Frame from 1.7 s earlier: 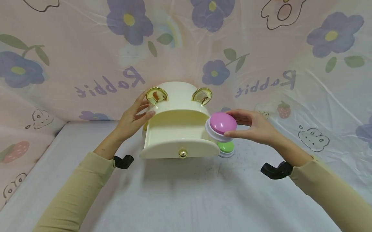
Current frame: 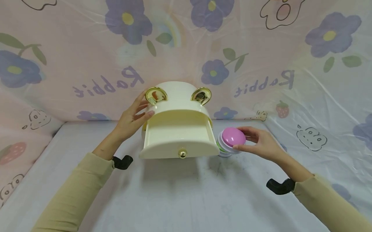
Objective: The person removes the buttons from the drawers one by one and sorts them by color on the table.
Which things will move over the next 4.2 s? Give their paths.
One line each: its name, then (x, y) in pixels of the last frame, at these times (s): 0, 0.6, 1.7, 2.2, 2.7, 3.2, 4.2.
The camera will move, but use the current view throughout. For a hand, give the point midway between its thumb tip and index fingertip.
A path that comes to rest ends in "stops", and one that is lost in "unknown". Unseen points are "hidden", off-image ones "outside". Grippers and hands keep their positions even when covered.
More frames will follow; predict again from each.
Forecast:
pink button with white base: (232, 139) (235, 145) (243, 154) (244, 158) (244, 160) stops
right hand: (238, 139) (240, 146) (248, 154) (249, 158) (250, 161) (250, 162) (248, 156)

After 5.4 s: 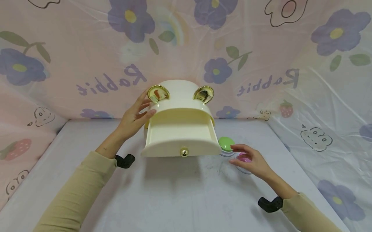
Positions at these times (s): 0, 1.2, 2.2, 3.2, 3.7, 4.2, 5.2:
cream arched drawer with gold knob: (182, 141) (182, 141) (182, 141) (182, 141) (182, 141) (181, 140) (180, 131)
right hand: (234, 155) (213, 171) (200, 163) (188, 158) (186, 156) (185, 154) (184, 143)

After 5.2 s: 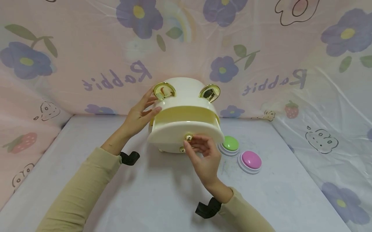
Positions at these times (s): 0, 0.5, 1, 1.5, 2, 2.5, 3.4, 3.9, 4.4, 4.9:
cream arched drawer with gold knob: (186, 129) (185, 122) (185, 118) stops
right hand: (190, 141) (189, 133) (189, 126) (189, 123) (189, 123) (190, 131) (186, 137) (186, 138) (187, 140) (186, 144)

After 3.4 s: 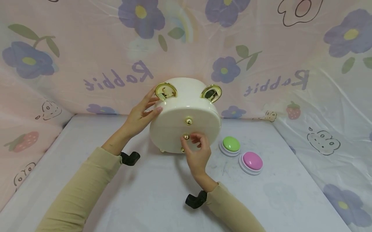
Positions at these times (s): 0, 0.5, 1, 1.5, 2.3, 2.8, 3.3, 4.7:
cream rectangular drawer with gold knob: (185, 136) (185, 136) (185, 138) (185, 140) (185, 145) (185, 147) (185, 149) (185, 150)
right hand: (188, 137) (188, 138) (188, 141) (187, 145) (187, 153) (187, 157) (188, 162) (193, 155)

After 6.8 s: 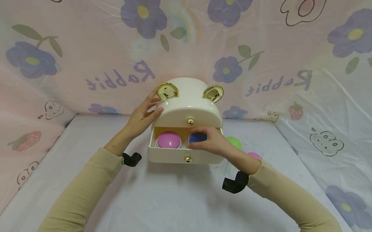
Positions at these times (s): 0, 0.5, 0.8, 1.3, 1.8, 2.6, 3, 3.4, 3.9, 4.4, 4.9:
blue button with white base: (198, 139) (198, 139) (198, 139) (198, 141) (195, 142) (195, 139) (193, 139) (193, 139) (198, 139) (206, 141) (217, 142)
right hand: (190, 140) (190, 139) (191, 139) (195, 141) (197, 144) (196, 142) (198, 141) (195, 140) (200, 138) (208, 140) (220, 141)

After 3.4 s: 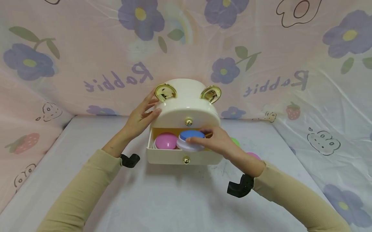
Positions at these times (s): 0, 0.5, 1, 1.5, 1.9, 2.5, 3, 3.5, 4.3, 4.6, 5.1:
blue button with white base: (191, 139) (196, 139) (203, 141) (214, 142) (225, 144) (236, 139) (241, 134) (244, 132) (246, 132) (247, 133) (250, 137)
right hand: (193, 140) (198, 138) (206, 140) (218, 141) (229, 142) (241, 139) (246, 133) (249, 131) (251, 130) (253, 132) (256, 136)

